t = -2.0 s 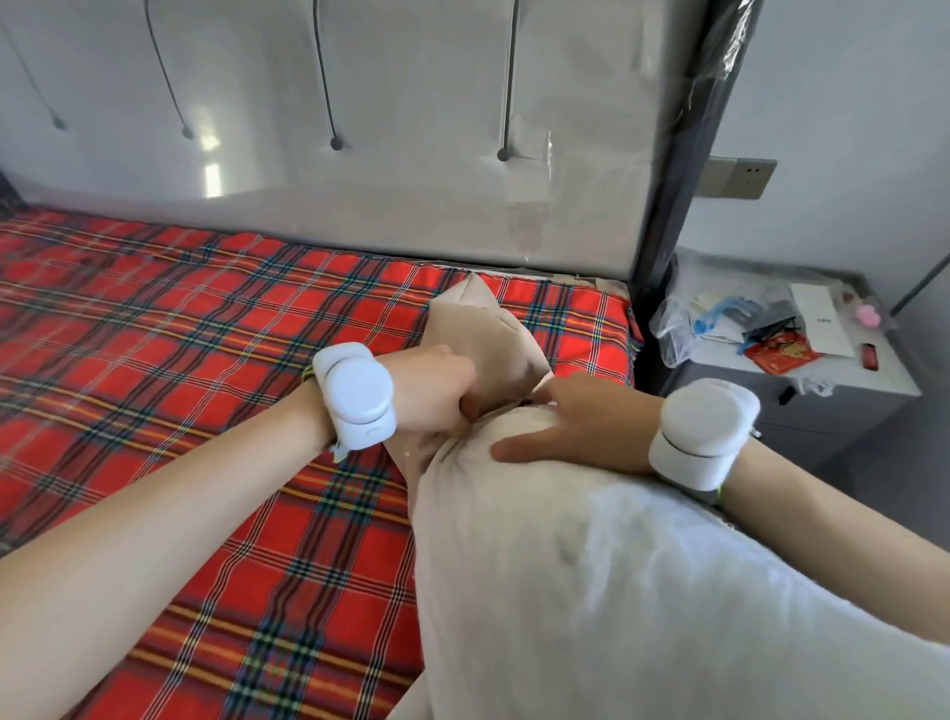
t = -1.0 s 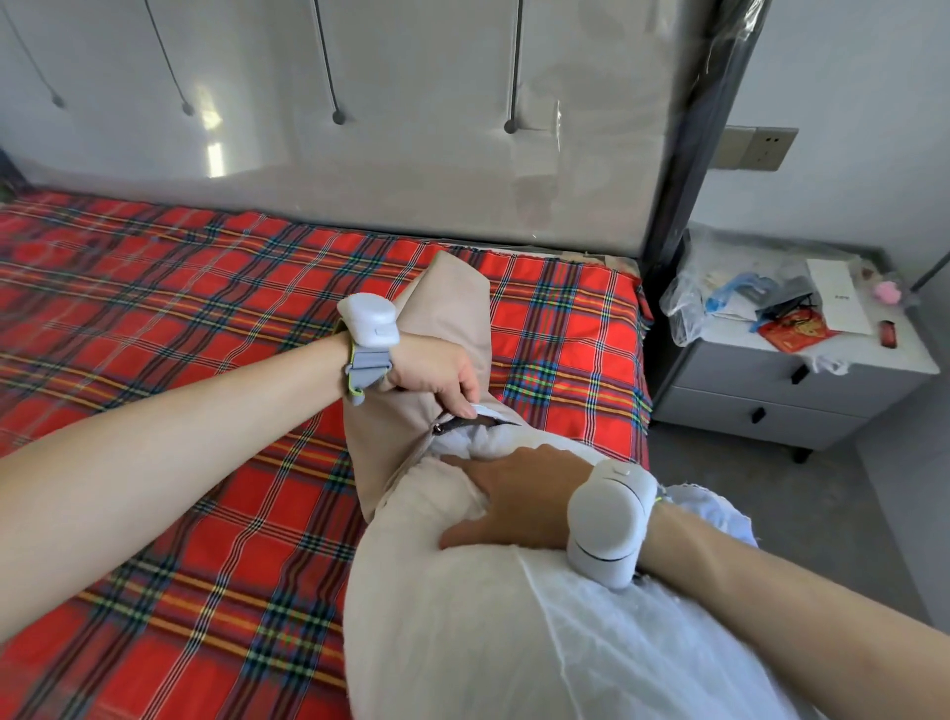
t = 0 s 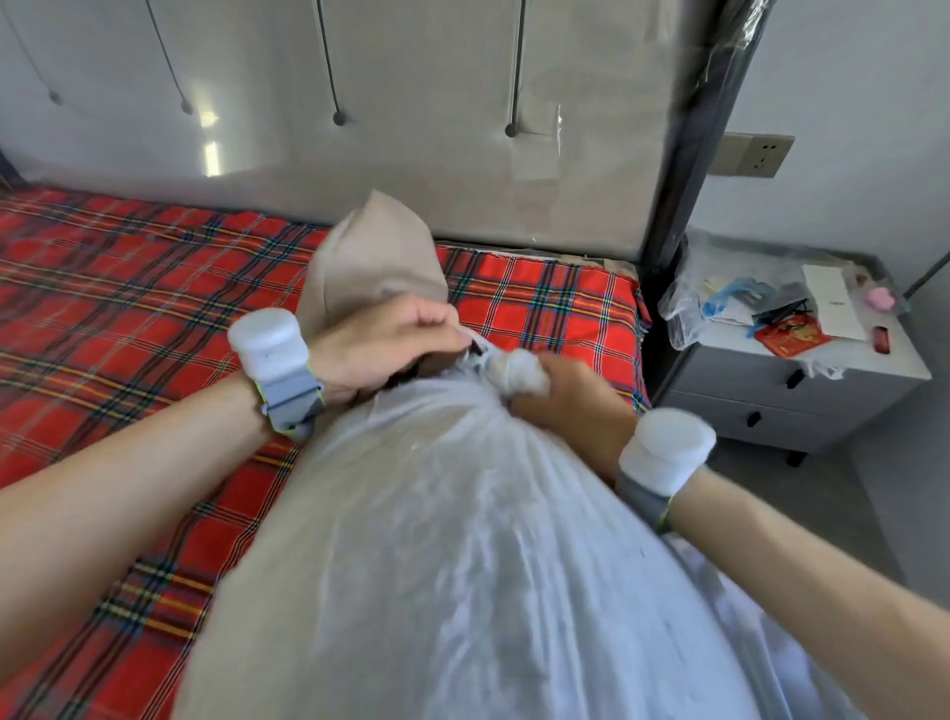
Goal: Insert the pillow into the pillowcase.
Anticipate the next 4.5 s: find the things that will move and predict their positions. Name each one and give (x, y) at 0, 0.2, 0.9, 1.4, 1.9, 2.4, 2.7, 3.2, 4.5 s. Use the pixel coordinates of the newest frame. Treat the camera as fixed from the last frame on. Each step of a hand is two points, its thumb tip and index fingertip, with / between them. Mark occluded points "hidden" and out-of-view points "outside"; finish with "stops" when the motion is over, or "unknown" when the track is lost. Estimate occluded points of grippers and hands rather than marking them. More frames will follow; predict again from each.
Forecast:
white pillow: (475, 557) (531, 529) (611, 600) (593, 593) (594, 600) (601, 599) (583, 586) (587, 591) (566, 546)
beige pillowcase: (377, 290) (354, 259) (492, 379) (479, 382) (479, 380) (489, 385) (490, 372) (489, 372) (496, 342)
left hand: (470, 330)/(443, 348) (460, 305)/(440, 310) (502, 459)/(490, 451) (469, 486)/(467, 472) (558, 438)/(549, 425) (560, 465)/(534, 463) (532, 444)/(515, 442) (564, 430)/(569, 426) (537, 359)/(525, 362)
right hand: (505, 396)/(514, 379) (505, 343)/(523, 320) (497, 488)/(503, 442) (517, 463)/(519, 448) (536, 491)/(535, 464) (569, 515)/(552, 508) (579, 441)/(574, 412) (582, 458)/(581, 457) (596, 397)/(598, 397)

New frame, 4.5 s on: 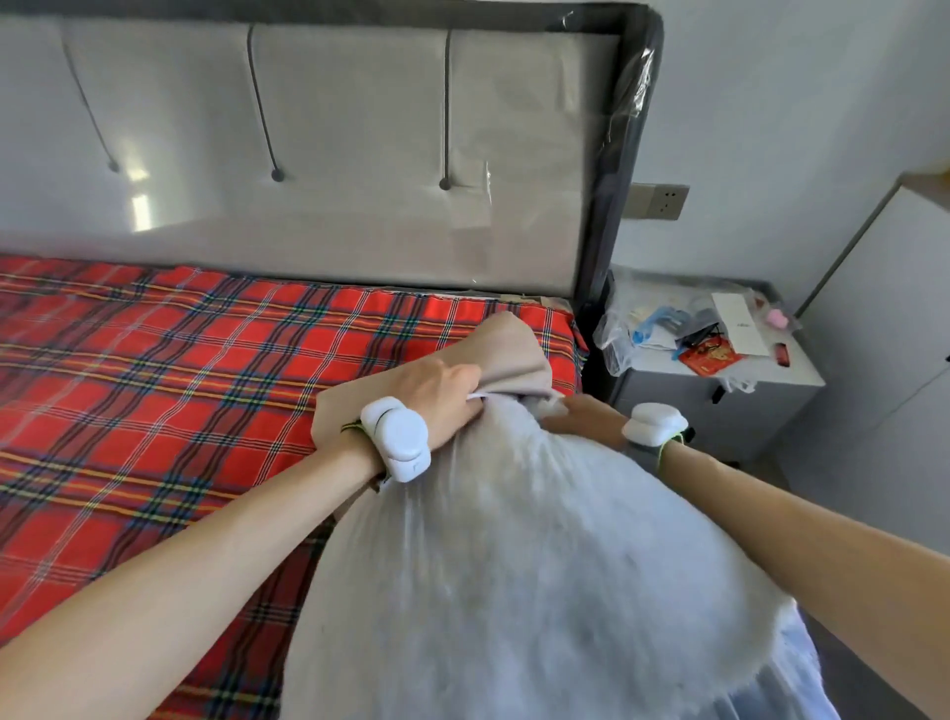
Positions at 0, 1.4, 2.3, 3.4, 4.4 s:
white pillow: (520, 572) (558, 605) (539, 615) (459, 670) (393, 677)
beige pillowcase: (438, 379) (424, 366) (382, 388) (343, 429) (337, 442)
left hand: (477, 392)/(466, 396) (425, 399)/(428, 411) (411, 446)/(409, 448) (376, 481)/(374, 476) (391, 509)/(392, 494)
right hand: (535, 423)/(538, 423) (437, 479)/(440, 438) (403, 518)/(422, 459) (364, 581)/(364, 517) (445, 534)/(480, 508)

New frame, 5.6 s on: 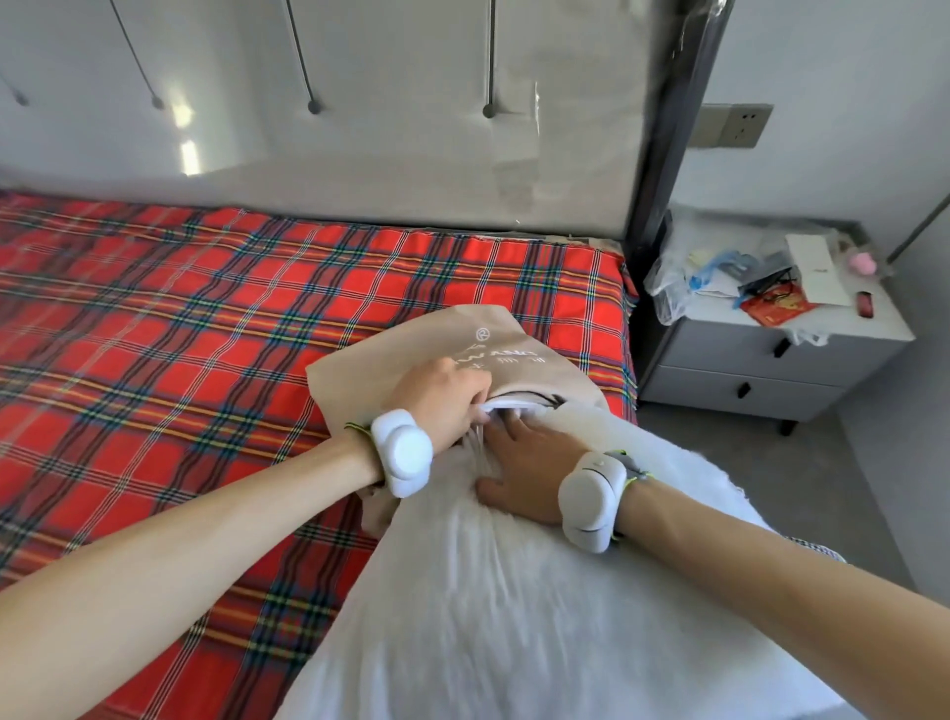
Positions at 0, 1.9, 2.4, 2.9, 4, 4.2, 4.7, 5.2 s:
white pillow: (542, 594) (555, 572) (628, 518) (713, 454) (626, 527) (624, 527) (586, 541) (567, 594)
beige pillowcase: (448, 374) (444, 375) (512, 211) (462, 278) (442, 308) (446, 308) (408, 316) (418, 377)
left hand: (487, 407)/(476, 404) (520, 412)/(495, 420) (515, 225)/(482, 255) (504, 366)/(478, 353) (453, 380)/(464, 333) (466, 377)/(465, 333) (466, 374)/(474, 361) (475, 448)/(465, 446)
right hand: (485, 482)/(489, 424) (568, 427)/(579, 428) unknown

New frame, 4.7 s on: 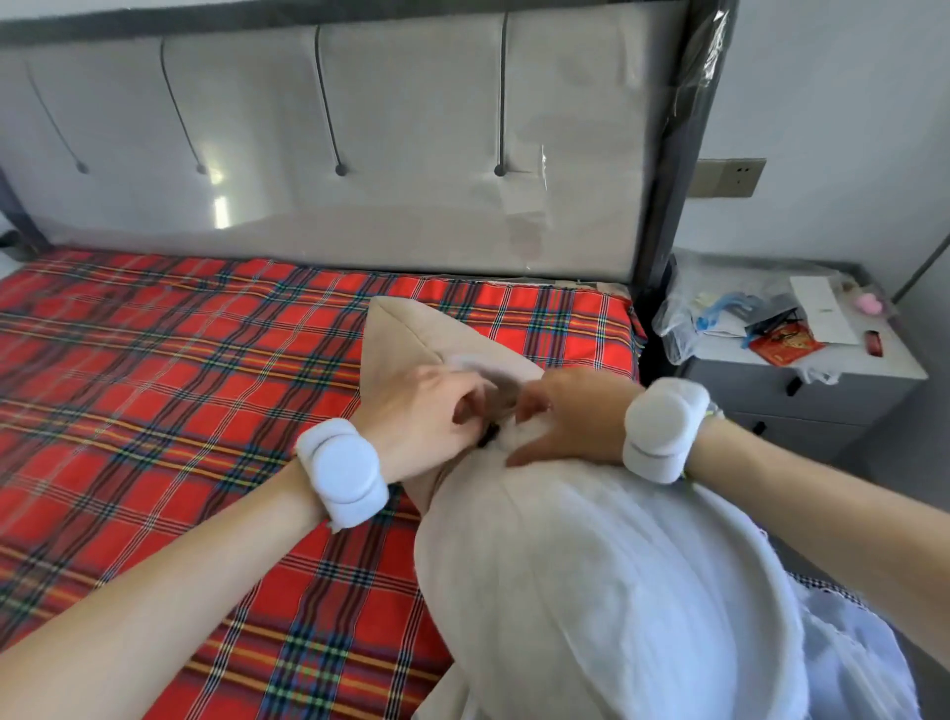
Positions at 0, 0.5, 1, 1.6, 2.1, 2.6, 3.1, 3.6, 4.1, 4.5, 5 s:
white pillow: (601, 579) (585, 634) (563, 642) (535, 651) (528, 664) (528, 662) (568, 571) (581, 604) (568, 602) (571, 579) (624, 529)
beige pillowcase: (430, 364) (437, 419) (410, 419) (393, 442) (400, 457) (391, 457) (433, 380) (461, 413) (473, 414) (461, 389) (507, 276)
left hand: (484, 417)/(490, 404) (492, 487)/(482, 485) (491, 506)/(474, 504) (458, 505)/(466, 482) (486, 503)/(468, 510) (489, 520)/(455, 519) (467, 419)/(430, 420) (524, 442)/(535, 432) (546, 427)/(537, 430) (529, 413)/(503, 434) (439, 268)/(461, 303)
right hand: (499, 469)/(508, 432) (499, 547)/(488, 503) unknown

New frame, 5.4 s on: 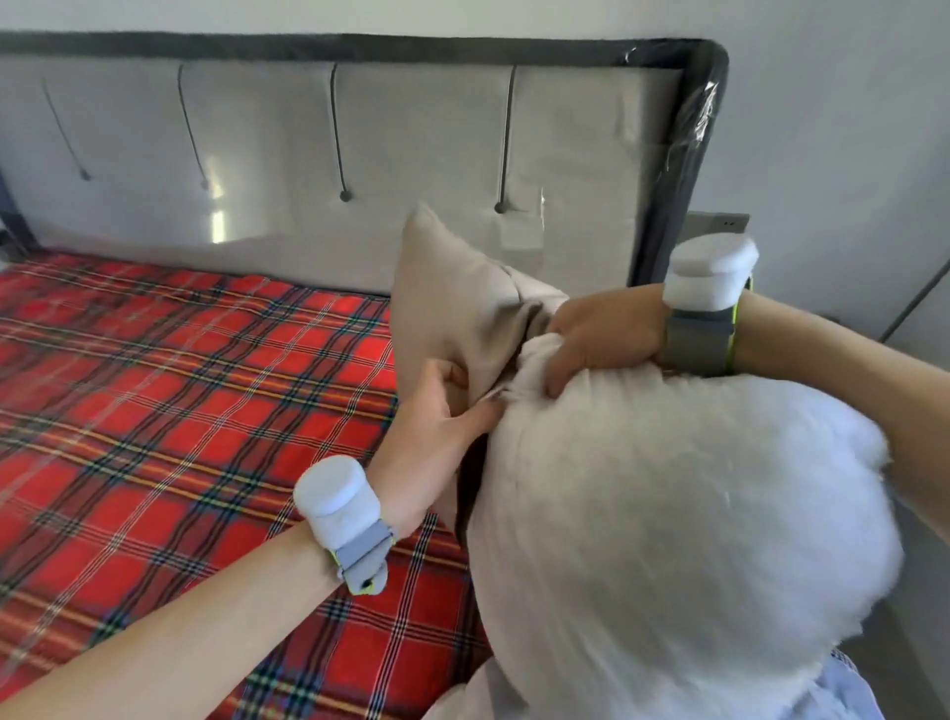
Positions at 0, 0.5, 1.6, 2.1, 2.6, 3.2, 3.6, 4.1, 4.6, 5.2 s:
white pillow: (668, 527) (713, 529) (590, 655) (595, 649) (583, 667) (512, 704) outside (543, 658) (586, 597) (532, 662)
beige pillowcase: (457, 319) (462, 361) (465, 426) (450, 425) (447, 432) (408, 460) (412, 474) (407, 483) (460, 371) (435, 457)
left hand: (511, 398)/(483, 387) (516, 425)/(509, 404) (458, 471)/(464, 439) (455, 496)/(468, 466) (462, 522)/(489, 445) (480, 555)/(478, 527) (463, 565)/(458, 553) (467, 606)/(436, 584) (456, 453)/(498, 417) (480, 517)/(478, 489)
right hand: (539, 393)/(557, 389) (543, 410)/(539, 397) (457, 608)/(454, 490) (452, 544)/(463, 520) (454, 543)/(456, 540) (486, 574)/(479, 538) (477, 590)/(473, 586) unknown

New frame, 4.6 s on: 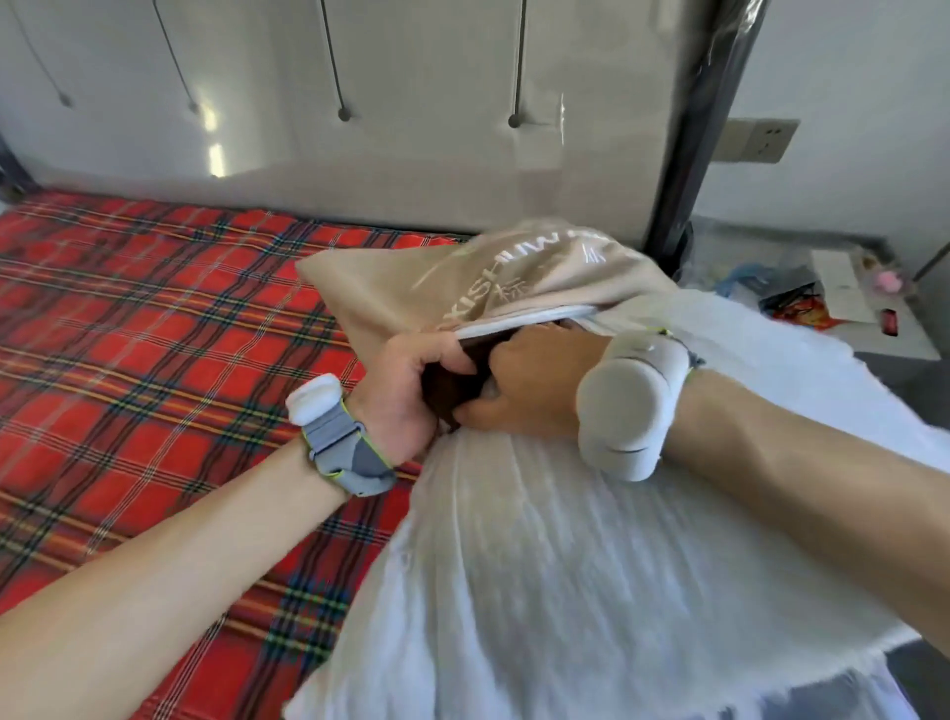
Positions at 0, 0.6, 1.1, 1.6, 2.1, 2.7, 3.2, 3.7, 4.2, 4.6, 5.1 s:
white pillow: (609, 520) (552, 579) (560, 566) (569, 571) (564, 580) (558, 590) (556, 594) (545, 602) stops
beige pillowcase: (475, 290) (451, 385) (443, 381) (443, 384) (467, 400) (452, 400) (461, 397) (457, 407) stops
left hand: (472, 378)/(517, 340) (498, 445)/(496, 417) (526, 397)/(531, 399) (517, 387)/(519, 393) (557, 455)/(541, 467) (532, 443)/(519, 444) (573, 410)/(572, 407) (583, 415)/(576, 432) (532, 429)/(541, 425) (556, 437)/(547, 441) (570, 437)/(547, 450)
right hand: (461, 396)/(493, 372) (500, 481)/(504, 446) (533, 435)/(536, 426) (534, 456)/(542, 424) unknown

